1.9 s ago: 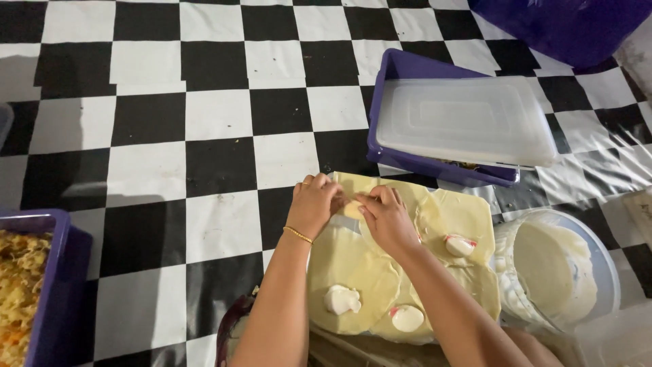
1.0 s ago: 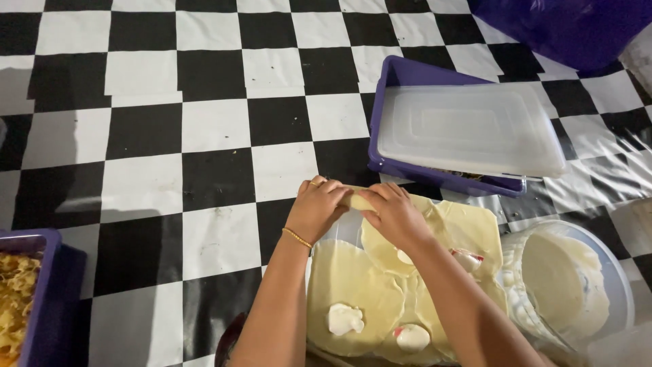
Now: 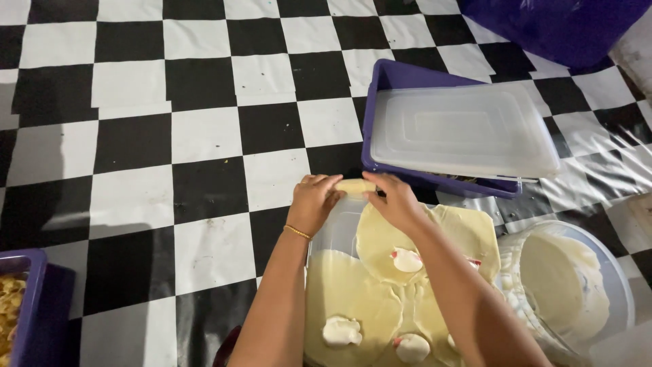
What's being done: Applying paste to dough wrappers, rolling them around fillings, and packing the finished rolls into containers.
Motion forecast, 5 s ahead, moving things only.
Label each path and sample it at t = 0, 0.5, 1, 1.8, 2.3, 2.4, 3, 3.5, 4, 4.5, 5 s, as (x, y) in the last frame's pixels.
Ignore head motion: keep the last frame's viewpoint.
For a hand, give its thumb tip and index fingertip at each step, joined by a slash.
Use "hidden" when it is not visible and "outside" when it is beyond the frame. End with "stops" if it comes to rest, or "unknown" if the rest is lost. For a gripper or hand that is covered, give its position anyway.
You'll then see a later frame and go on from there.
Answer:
yellow dough wrapper with filling: (354, 187) (379, 206) (457, 334) outside outside outside outside outside stops
yellow dough wrapper with filling: (469, 240) (469, 240) (469, 240) (469, 240) (469, 240) (469, 240) (469, 240) (443, 247) (438, 245) (437, 242) (456, 249)
left hand: (339, 194)/(343, 177) (360, 216)/(371, 206) (393, 303)/(455, 280) outside outside outside (439, 330)/(427, 305) (421, 271)/(414, 271) (414, 243)/(407, 244) (404, 238)/(401, 235) (423, 252)/(422, 255)
right hand: (370, 199)/(364, 176) (384, 217)/(384, 195) outside/(443, 327) outside outside/(648, 365) outside/(637, 366) (617, 281)/(631, 264) (458, 284)/(460, 280) (458, 255)/(455, 252) (442, 267)/(431, 256) (477, 272)/(476, 256)

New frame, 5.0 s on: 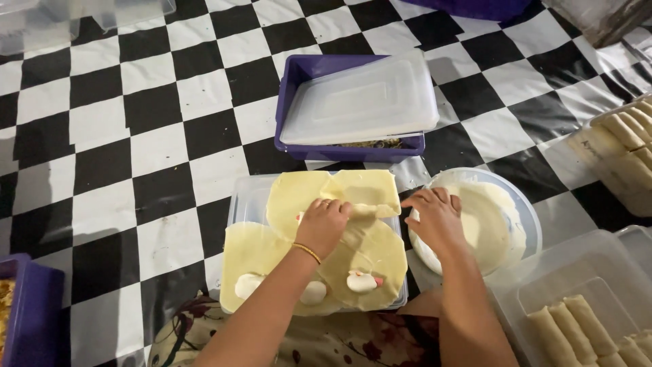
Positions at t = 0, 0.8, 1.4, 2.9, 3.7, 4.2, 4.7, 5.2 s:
yellow dough wrapper with filling: (367, 202) (363, 198) (364, 197) (371, 184) (376, 169) (359, 221) (441, 307) (613, 286)
left hand: (341, 210)/(342, 214) (354, 205)/(349, 198) (357, 215)/(354, 205) (358, 197)/(357, 185) (365, 183)/(363, 161) (305, 201)/(362, 199) (355, 303)/(415, 319) (289, 317)/(313, 311)
right hand: (407, 222)/(403, 208) (378, 209)/(379, 208) (374, 219)/(373, 204) (383, 201)/(377, 186) (387, 179)/(385, 158) (365, 235)/(361, 184) (436, 307)/(424, 278) (596, 291)/(600, 278)

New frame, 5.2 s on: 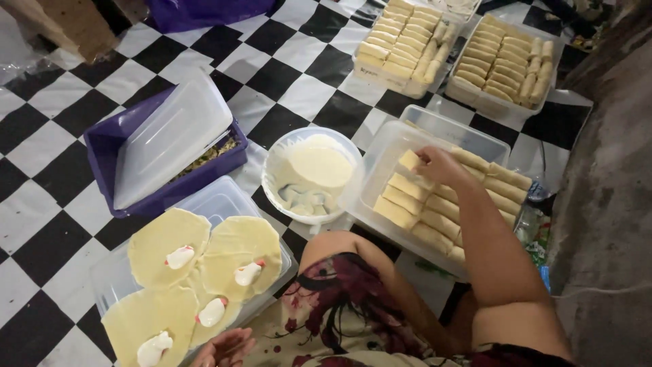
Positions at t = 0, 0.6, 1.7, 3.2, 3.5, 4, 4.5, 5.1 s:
yellow dough wrapper with filling: (169, 248) (169, 248) (178, 252) (176, 246) (159, 253) (165, 248) (164, 241) (163, 229)
left hand: (212, 353)/(242, 332) (181, 302)/(175, 293) (173, 268)/(172, 271) (179, 263)/(174, 256) (177, 264)/(172, 261) (197, 267)/(186, 257) (172, 247)/(171, 249) (166, 235)/(170, 230)
right hand: (416, 171)/(416, 162) (397, 166)/(397, 143) (201, 241)/(194, 243) (214, 232)/(212, 232) (185, 250)/(183, 254) (198, 259)/(189, 248) (195, 236)/(191, 233) (187, 220)/(176, 221)

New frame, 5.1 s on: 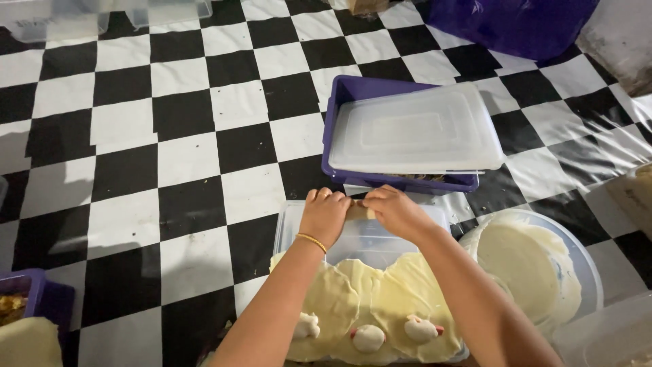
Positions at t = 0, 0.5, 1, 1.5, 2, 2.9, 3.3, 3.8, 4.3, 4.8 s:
yellow dough wrapper with filling: (360, 211) (358, 226) (364, 212) (395, 310) (475, 358) outside outside outside stops
yellow dough wrapper with filling: (418, 309) (418, 309) (418, 309) (418, 309) (418, 309) (418, 309) (418, 309) (409, 306) (412, 291) (406, 296)
left hand: (344, 209)/(348, 206) (348, 238)/(344, 225) (346, 216)/(349, 208) (371, 287)/(393, 265) outside/(448, 320) (295, 338)/(302, 326) (384, 359)/(381, 344) (397, 348)/(388, 340) (393, 297)/(388, 292) (373, 296)/(370, 286)
right hand: (374, 212)/(365, 206) (372, 234)/(369, 225) (378, 225)/(370, 202) (395, 278)/(391, 257) (458, 348)/(453, 305) outside (617, 317)/(643, 295) (426, 360)/(428, 348) (416, 316)/(412, 307) (410, 325)/(405, 309)

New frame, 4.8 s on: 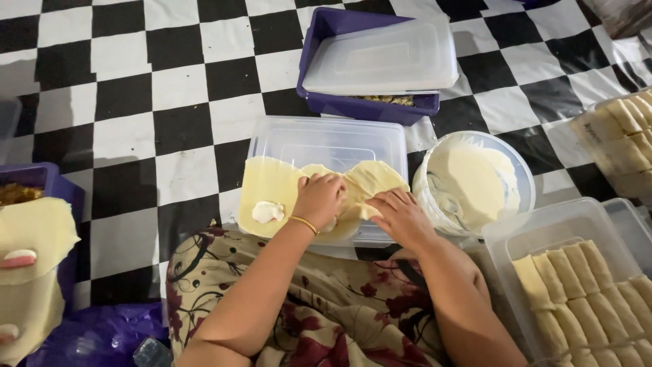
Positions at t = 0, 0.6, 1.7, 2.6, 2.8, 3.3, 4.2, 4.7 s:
yellow dough wrapper with filling: (369, 192) (378, 195) (378, 193) (380, 192) (378, 191) (382, 181) (386, 168) (386, 164)
left hand: (344, 199)/(343, 192) (364, 213)/(363, 210) (368, 226)/(369, 203) (365, 221)/(362, 208) (364, 217)/(365, 203) (365, 191)/(361, 186) (368, 169)/(374, 169) (369, 165)/(369, 159)
right hand: (372, 219)/(369, 204) (400, 219)/(395, 195) (388, 205)/(394, 192) (383, 221)/(384, 209) (383, 215)/(383, 205) (390, 196)/(388, 191) (396, 175)/(387, 170) (400, 175)/(397, 164)

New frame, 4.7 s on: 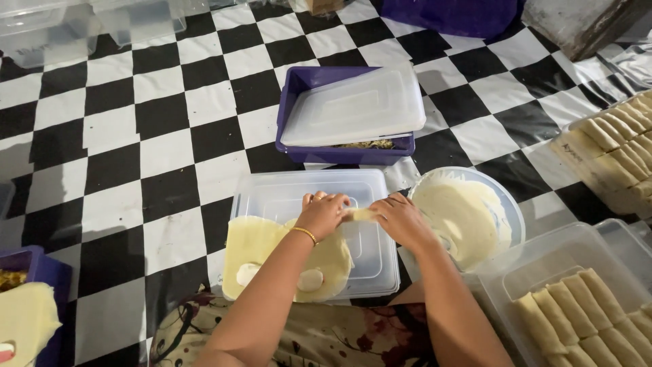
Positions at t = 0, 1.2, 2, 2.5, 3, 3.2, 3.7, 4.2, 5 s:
yellow dough wrapper with filling: (361, 215) (348, 245) (622, 259) (586, 263) hidden hidden hidden hidden hidden
left hand: (348, 214)/(347, 207) (301, 230)/(352, 241) (261, 273)/(274, 263) (209, 246)/(218, 246) (225, 258)/(222, 255) (235, 271)/(238, 270) (250, 284)/(245, 279) (254, 267)/(244, 255) (266, 274)/(263, 265)
right hand: (379, 221)/(375, 210) (351, 276)/(356, 222) (612, 275)/(628, 257) (587, 273)/(592, 259) (511, 232)/(520, 214) (348, 261)/(341, 248) (283, 266)/(282, 263) (254, 278)/(251, 273) (314, 248)/(320, 245)

